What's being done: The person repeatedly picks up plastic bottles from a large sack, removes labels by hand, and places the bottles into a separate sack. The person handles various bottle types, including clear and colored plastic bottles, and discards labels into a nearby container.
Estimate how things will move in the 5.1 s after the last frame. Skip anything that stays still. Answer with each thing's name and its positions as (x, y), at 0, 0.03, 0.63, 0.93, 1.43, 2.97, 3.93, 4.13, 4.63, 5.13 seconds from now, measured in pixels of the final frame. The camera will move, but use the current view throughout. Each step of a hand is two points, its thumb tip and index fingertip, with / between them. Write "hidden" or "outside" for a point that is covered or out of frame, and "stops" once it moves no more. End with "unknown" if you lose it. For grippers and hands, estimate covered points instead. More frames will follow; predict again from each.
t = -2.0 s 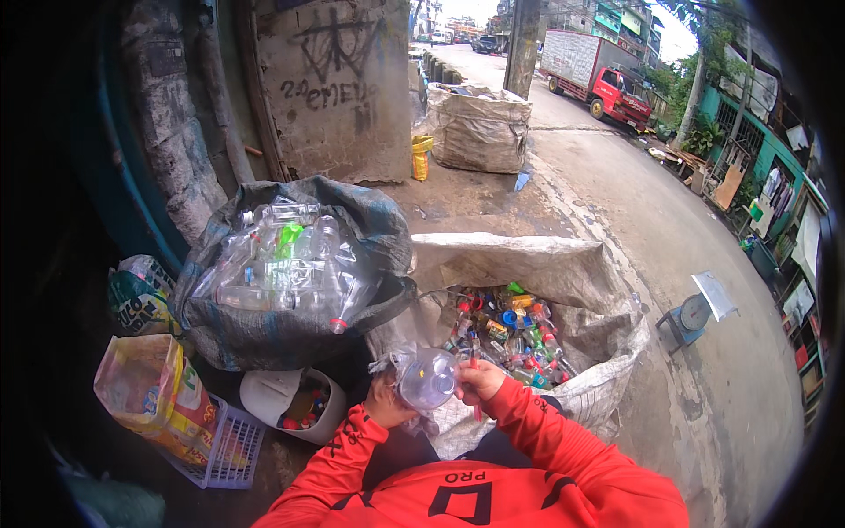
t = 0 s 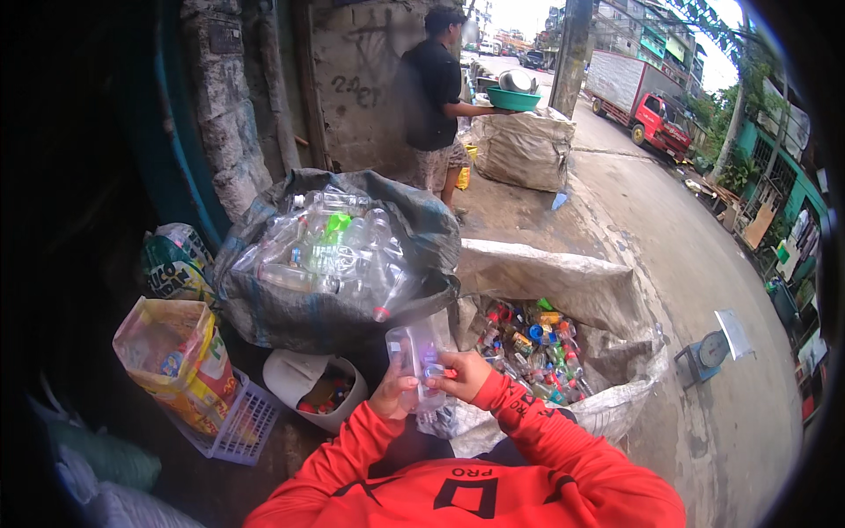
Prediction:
clear soap bottle with purple label: (416, 366) (416, 365) (424, 363) (426, 354) (426, 348) (165, 326) (420, 358) (427, 375) (412, 345) (433, 365)
red utility knife: (445, 374) (443, 374) (458, 359) (452, 354) (453, 329) (451, 345) (474, 306) (460, 315) (468, 384) (488, 353)
left hand: (412, 381)/(422, 343) (412, 382)/(422, 343) (419, 377)/(433, 335) (425, 373)/(417, 324) (424, 364)/(422, 322) (146, 332)/(162, 309) (400, 348)/(414, 322) (386, 352)/(443, 338) (356, 318)/(419, 309) (392, 326)/(444, 323)
right hand: (432, 374)/(447, 376) (431, 377)/(447, 378) (445, 354)/(455, 358) (444, 356)/(448, 347) (451, 328)/(448, 324) (439, 353)/(446, 353) (450, 318)/(437, 307) (440, 329)/(432, 312) (472, 395)/(456, 373) (491, 357)/(490, 349)

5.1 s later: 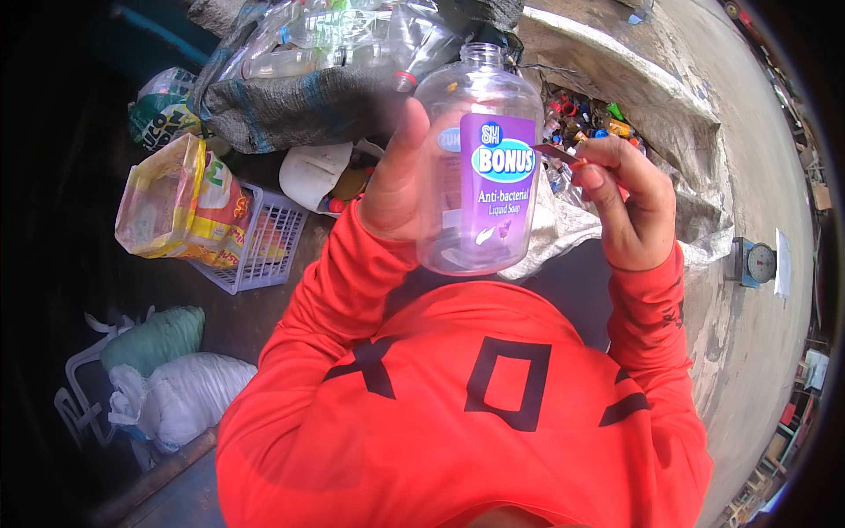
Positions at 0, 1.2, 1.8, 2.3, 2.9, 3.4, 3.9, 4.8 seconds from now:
clear soap bottle with purple label: (478, 165) (476, 176) (480, 183) (478, 187) (471, 174) (451, 174) (462, 178) (417, 140)
red utility knife: (570, 161) (551, 150) (554, 151) (548, 164) (545, 176) (522, 197) (539, 168) (563, 184)
left hand: (401, 97)/(499, 101) (371, 131)/(510, 111) (391, 132)/(518, 123) (391, 128)/(510, 126) (388, 155)/(492, 105) (351, 142)/(470, 107) (395, 160)/(488, 123) (361, 121)/(433, 90)
right hand: (574, 168)/(574, 155) (558, 157)/(561, 150) (560, 158)/(562, 148) (553, 170)/(554, 166) (513, 171)/(550, 190) (492, 205)/(524, 196) (500, 180)/(540, 172) (573, 175)/(575, 170)

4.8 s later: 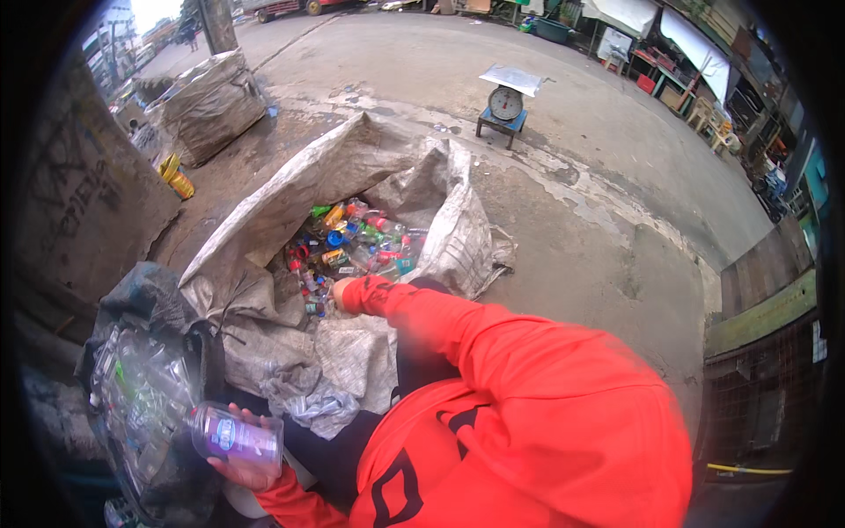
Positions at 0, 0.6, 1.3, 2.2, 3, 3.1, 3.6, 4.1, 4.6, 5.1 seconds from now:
clear soap bottle with purple label: (238, 438) (228, 413) (261, 410) (253, 453) outside outside outside (187, 486) (222, 450) (220, 448)
red utility knife: (279, 392) (289, 386) (262, 353) (251, 368) (268, 331) (279, 325) (288, 343) (245, 348) (225, 391) (244, 407)
left hand: (209, 463)/(209, 406) (184, 439)/(209, 365) (209, 429)/(244, 363) (248, 494)/(227, 402) outside/(159, 523) outside outside outside/(153, 460) (203, 501)/(191, 397) (210, 493)/(198, 395)
right hand: (333, 310)/(331, 302) (295, 386)/(284, 378) (261, 350)/(266, 347) (260, 369)/(253, 363) (268, 333)/(257, 328) (279, 327)/(272, 322) (290, 347)/(285, 339) (255, 346)/(244, 349) (231, 391)/(224, 385) (248, 398)/(238, 392)

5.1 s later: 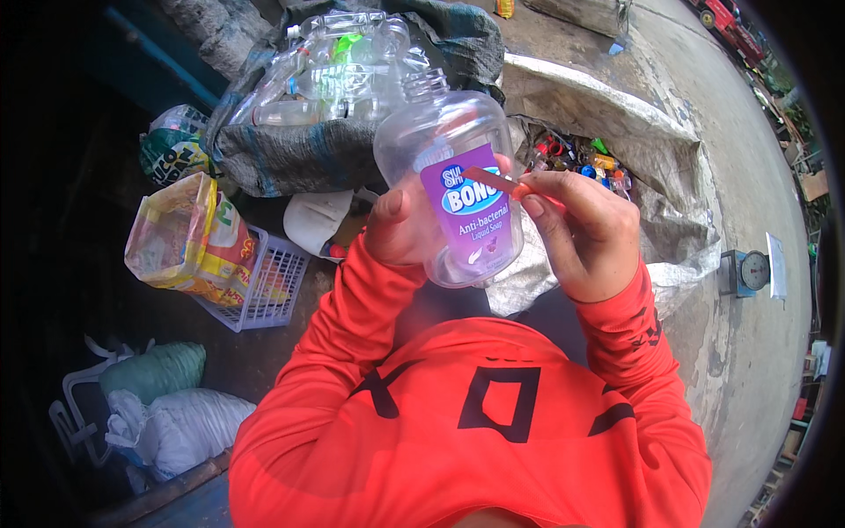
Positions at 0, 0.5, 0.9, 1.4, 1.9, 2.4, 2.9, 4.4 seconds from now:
clear soap bottle with purple label: (450, 182) (449, 165) (446, 168) (459, 174) (464, 181) (470, 176) (468, 162) (475, 198)
red utility knife: (522, 191) (535, 217) (543, 249) (549, 260) (544, 261) (567, 196) (550, 213) (544, 186)
left hand: (389, 196)/(479, 127) (357, 130)/(473, 118) (348, 127)/(491, 124) (369, 119)/(506, 134) (384, 126)/(517, 150) (423, 169)/(451, 117) (474, 184)/(430, 120) (425, 211)/(480, 116)
right hand: (540, 194)/(536, 178) (548, 230)/(530, 201) (552, 253)/(542, 228) (562, 262)/(537, 237) (548, 262)/(532, 237) (573, 203)/(556, 177) (495, 228)/(528, 151) (535, 192)/(542, 212)

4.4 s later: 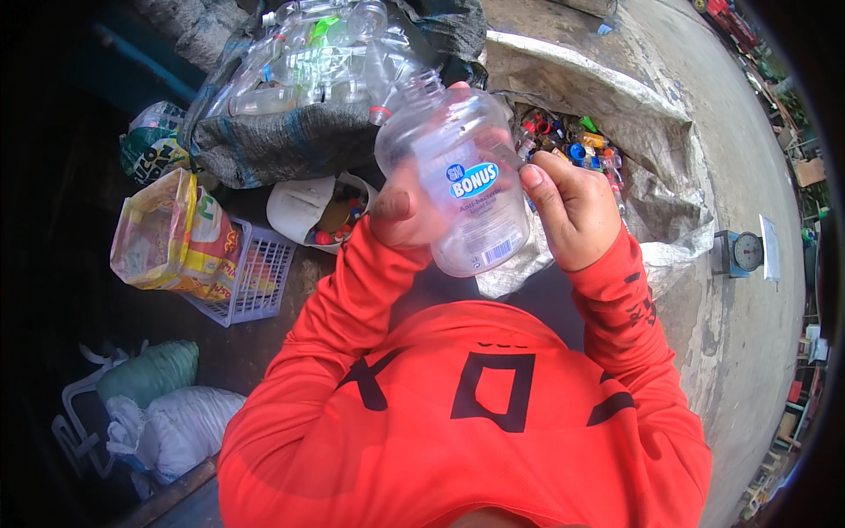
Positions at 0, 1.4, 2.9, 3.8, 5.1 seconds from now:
clear soap bottle with purple label: (456, 180) (160, 200) hidden hidden hidden
red utility knife: (531, 165) (575, 191) (525, 198) (624, 137) (584, 182)
slim clear bottle with black cap: hidden hidden hidden (587, 187) (467, 97)
left hand: (398, 196)/(460, 92) (179, 184)/(136, 195) (372, 268)/(362, 271) (539, 166)/(535, 137) (458, 84)/(458, 61)
right hand: (521, 171)/(529, 192) (573, 193)/(560, 202) (538, 199)/(536, 197) (604, 153)/(601, 147) (601, 203)/(594, 173)

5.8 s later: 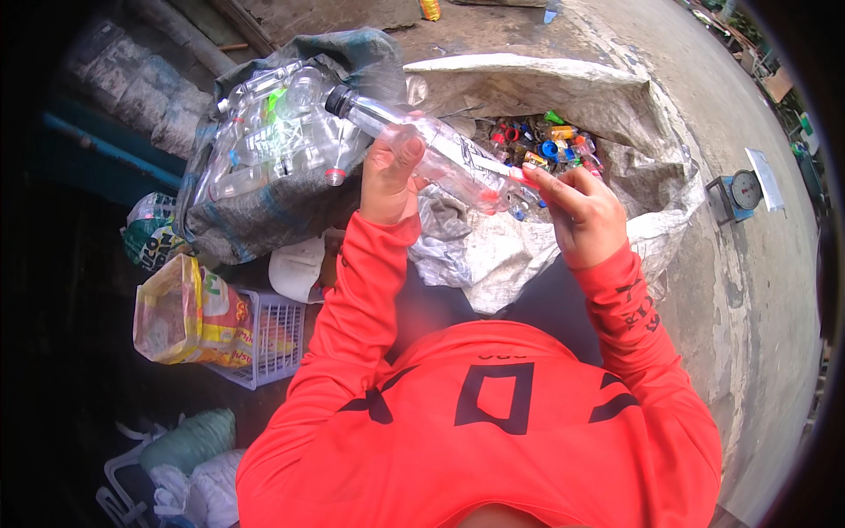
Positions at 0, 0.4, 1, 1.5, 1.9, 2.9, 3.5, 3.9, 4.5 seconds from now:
red utility knife: (526, 181) (526, 185) (522, 187) (526, 176) (533, 184) (522, 186) (529, 214) (533, 227) (545, 165)
slim clear bottle with black cap: (422, 148) (415, 147) (434, 156) (457, 178) (458, 170) (459, 169) (488, 180) (424, 118) (431, 111)
left hand: (405, 133)/(414, 115) (400, 135)/(407, 114) (431, 162)/(431, 123) (429, 156)/(443, 153) (411, 141)/(428, 144) (400, 137)/(420, 145) (438, 142)/(450, 148) (371, 96)/(386, 99) (367, 97)/(397, 101)
right hand: (553, 196)/(532, 171) (558, 201)/(537, 179) (541, 201)/(517, 166) (532, 186)/(516, 162) (512, 213)/(510, 164) (487, 188)/(489, 179) (504, 180)/(491, 171) (513, 223)/(518, 222) (511, 152)/(510, 130)

